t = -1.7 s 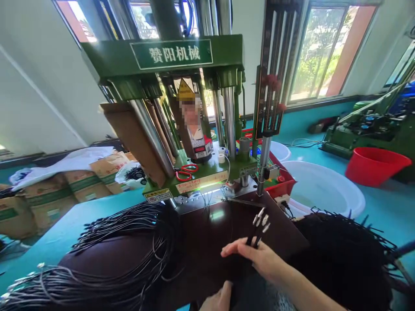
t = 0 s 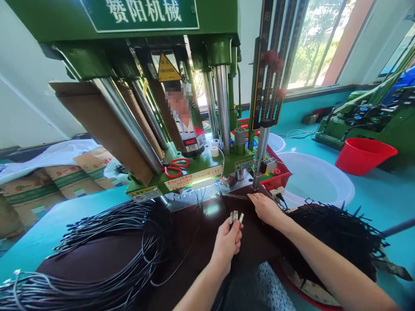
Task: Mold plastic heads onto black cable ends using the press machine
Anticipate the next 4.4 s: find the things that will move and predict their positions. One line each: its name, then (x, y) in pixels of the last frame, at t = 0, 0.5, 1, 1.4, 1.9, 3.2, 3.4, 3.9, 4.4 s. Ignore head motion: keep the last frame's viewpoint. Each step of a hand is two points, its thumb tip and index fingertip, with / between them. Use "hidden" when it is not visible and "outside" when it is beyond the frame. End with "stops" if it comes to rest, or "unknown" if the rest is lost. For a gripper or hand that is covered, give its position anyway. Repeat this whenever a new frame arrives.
small bunch of black cables with metal plugs: (228, 255) (231, 260) (238, 261) (230, 263) (234, 261) (236, 263) (236, 262) (234, 262) (230, 259)
slotted metal jig bar: (241, 197) (249, 215) (248, 213) (251, 216) (246, 215) (244, 217) stops
left hand: (243, 217)/(243, 228) (248, 228)/(246, 239) (255, 229)/(252, 240) (244, 222)/(244, 228) (254, 228)/(246, 235) (243, 224)/(243, 235) (242, 224)/(242, 235) (241, 222)/(241, 235) (238, 214)/(236, 228)
right hand: (255, 206)/(246, 198) (257, 219)/(250, 222) (256, 223)/(250, 215) (257, 222)/(251, 213) (256, 224)/(249, 215) (255, 226)/(248, 217) (255, 226)/(247, 217) (251, 227)/(244, 217) (255, 226)/(247, 218)

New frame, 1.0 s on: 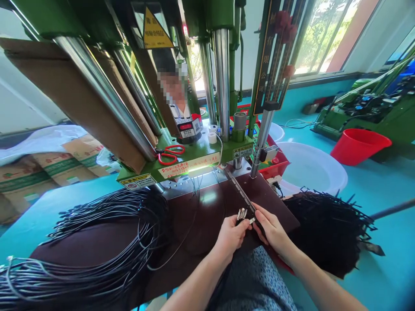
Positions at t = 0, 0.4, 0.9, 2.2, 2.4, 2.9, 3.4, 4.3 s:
small bunch of black cables with metal plugs: (235, 246) (227, 248) (231, 246) (233, 247) (233, 247) (231, 247) (227, 245) hidden
slotted metal jig bar: (246, 201) (249, 204) (244, 203) (242, 204) (242, 204) (239, 204) stops
left hand: (253, 217)/(249, 227) (242, 209)/(242, 216) (252, 215)/(243, 222) (241, 212)/(240, 222) (240, 211)/(240, 222) (239, 210)/(238, 222) (236, 202)/(233, 215) unknown

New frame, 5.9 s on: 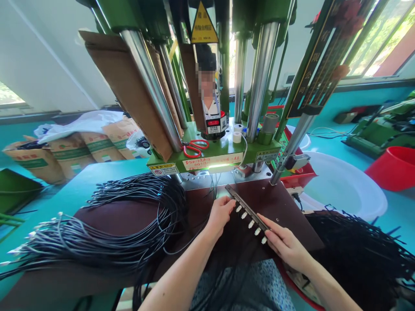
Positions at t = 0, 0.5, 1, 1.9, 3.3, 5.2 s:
small bunch of black cables with metal plugs: (233, 244) (238, 243) (237, 243) hidden (242, 215) (242, 215)
slotted metal jig bar: (250, 213) (257, 211) (253, 210) hidden (257, 202) (257, 202)
small bunch of black cables with molded heads: (213, 188) (213, 188) (213, 188) (213, 187) (224, 181) (229, 178)
left hand: (237, 199)/(234, 206) (257, 233)/(252, 231) (257, 227)/(254, 231) (217, 201)/(213, 193) (231, 174)/(229, 174) (229, 169)/(231, 172)
right hand: (266, 229)/(257, 215) (274, 228)/(263, 214) (271, 230)/(260, 214) unknown

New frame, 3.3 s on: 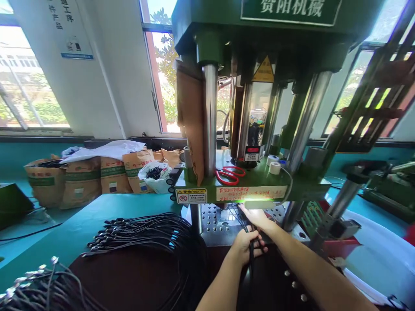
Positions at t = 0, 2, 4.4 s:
small bunch of black cables with metal plugs: (276, 295) (276, 295) outside
slotted metal jig bar: (295, 276) (295, 276) (312, 282)
small bunch of black cables with molded heads: (250, 238) (264, 240) outside
slotted metal jig bar: hidden (267, 222) (300, 259)
left hand: (261, 231)/(258, 230) (266, 227)/(271, 234) outside
right hand: (238, 205)/(237, 203) (261, 194)/(258, 197) (350, 309)/(340, 307)

